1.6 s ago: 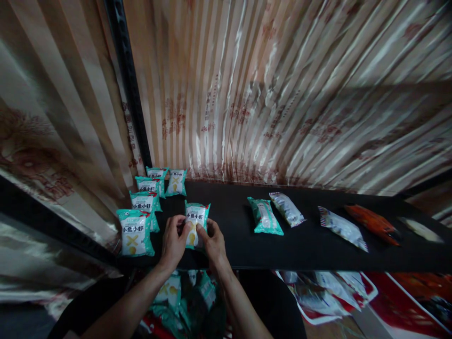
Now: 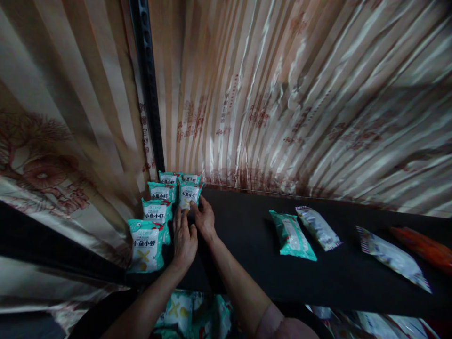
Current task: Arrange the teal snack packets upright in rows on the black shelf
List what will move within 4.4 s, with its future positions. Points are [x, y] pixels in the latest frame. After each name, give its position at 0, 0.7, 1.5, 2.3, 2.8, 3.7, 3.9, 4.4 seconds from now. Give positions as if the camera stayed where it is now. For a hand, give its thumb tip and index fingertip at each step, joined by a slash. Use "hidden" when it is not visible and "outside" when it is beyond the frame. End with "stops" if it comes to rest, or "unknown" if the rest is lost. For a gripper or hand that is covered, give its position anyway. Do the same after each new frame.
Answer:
teal snack packet: [292, 235] [292, 235] [292, 235] [292, 235] [292, 235] [256, 248] [247, 260] [245, 275]
left hand: [191, 226]/[187, 210] [190, 224]/[186, 208] [191, 222]/[187, 207] [196, 237]/[200, 219] [218, 262]/[225, 244] outside/[229, 323] [223, 326]/[233, 302] [229, 315]/[235, 290]
right hand: [193, 203]/[194, 196] [192, 202]/[192, 196] [192, 201]/[195, 195] [201, 219]/[201, 211] [236, 239]/[231, 227] [261, 268]/[267, 251] [254, 284]/[259, 264] [253, 312]/[254, 283]

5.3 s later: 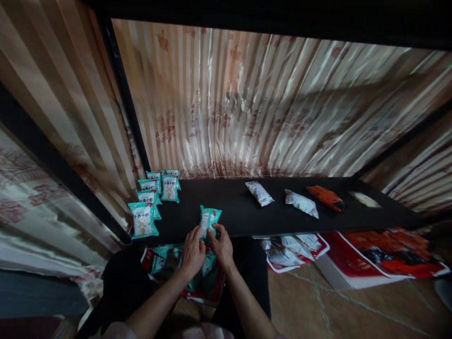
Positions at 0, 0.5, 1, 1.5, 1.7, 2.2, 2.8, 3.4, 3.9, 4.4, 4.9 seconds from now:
teal snack packet: [208, 222] [208, 222] [208, 225] [208, 225] [208, 224] [200, 223] [187, 223] [186, 225] [187, 223] [183, 220] [180, 212]
left hand: [200, 243]/[202, 229] [200, 240]/[201, 226] [202, 243]/[201, 227] [202, 247]/[201, 226] [203, 250]/[201, 227] [201, 243]/[192, 224] [187, 232]/[184, 227] [179, 233]/[184, 228] [181, 235]/[180, 231] [178, 231]/[177, 228] [172, 232]/[169, 222]
right hand: [212, 230]/[213, 226] [208, 228]/[210, 224] [208, 228]/[213, 225] [205, 229]/[210, 223] [204, 229]/[210, 222] [201, 224]/[203, 218] [196, 228]/[196, 221] [191, 227]/[191, 225] [189, 227]/[191, 222] [185, 228]/[187, 222] [182, 218]/[184, 212]

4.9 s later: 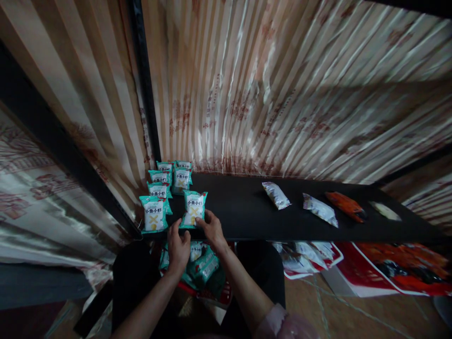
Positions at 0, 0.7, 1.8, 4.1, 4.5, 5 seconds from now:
teal snack packet: [194, 210] [185, 196] [181, 193] stops
left hand: [186, 231]/[182, 220] [186, 224]/[183, 207] [184, 221]/[182, 204] [219, 315]/[220, 326] [167, 262]/[165, 259] [172, 251]/[170, 251]
right hand: [197, 218]/[198, 210] [188, 204]/[189, 196] [184, 202]/[186, 195] [182, 262]/[180, 263] [175, 258]/[171, 248] [173, 255]/[171, 246]

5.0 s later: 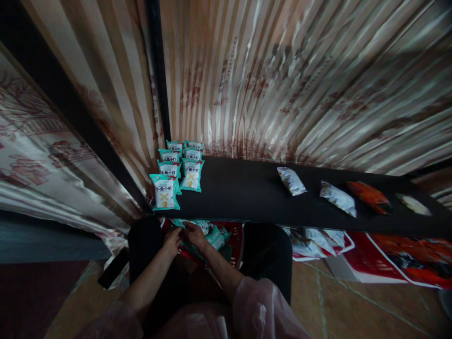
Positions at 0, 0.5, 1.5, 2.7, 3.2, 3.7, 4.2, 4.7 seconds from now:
teal snack packet: hidden hidden [200, 245] [204, 243] [212, 247] [214, 240] [215, 235] [214, 228]
left hand: [183, 227]/[180, 227] [184, 223]/[182, 226] [194, 237]/[192, 237] [201, 248]/[203, 243] [209, 247]/[207, 242] [212, 230]/[205, 226] [210, 223]/[207, 224] [214, 241]/[209, 229]
right hand: [184, 230]/[181, 223] [186, 237]/[179, 233] [208, 268]/[202, 256] [215, 245]/[213, 232] [218, 254]/[209, 236] [220, 245]/[215, 233] [220, 239]/[217, 229] [219, 230]/[217, 225]

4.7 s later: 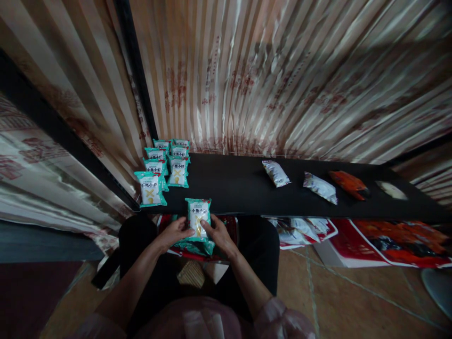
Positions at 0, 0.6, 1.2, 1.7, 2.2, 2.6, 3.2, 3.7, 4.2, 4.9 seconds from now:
teal snack packet: [198, 219] [195, 216] [189, 212] [189, 207] [189, 199] [188, 193] [185, 187] [181, 185] stops
left hand: [196, 231]/[195, 221] [193, 231]/[192, 220] [188, 228]/[187, 218] [184, 223]/[182, 212] [177, 215]/[178, 205] [177, 212]/[176, 200] [180, 210]/[176, 194] stops
right hand: [202, 221]/[201, 217] [199, 217]/[198, 214] [197, 217]/[194, 211] [193, 213]/[192, 207] [190, 206]/[191, 200] [189, 200]/[191, 193] [186, 194]/[187, 187] [182, 192]/[183, 185] stops

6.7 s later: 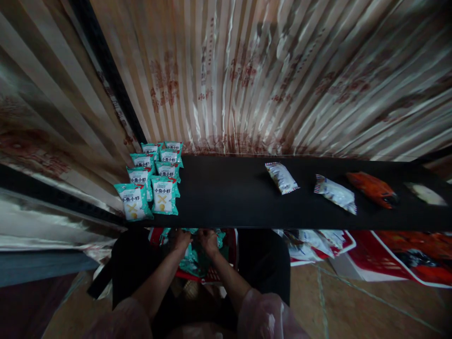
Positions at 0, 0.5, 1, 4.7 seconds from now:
left hand: [189, 234]/[189, 227] [191, 231]/[187, 228] [190, 237]/[190, 230] [180, 246]/[187, 248]
right hand: [200, 229]/[197, 236] [202, 235]/[198, 242] [202, 232]/[199, 237] [214, 238]/[216, 252]

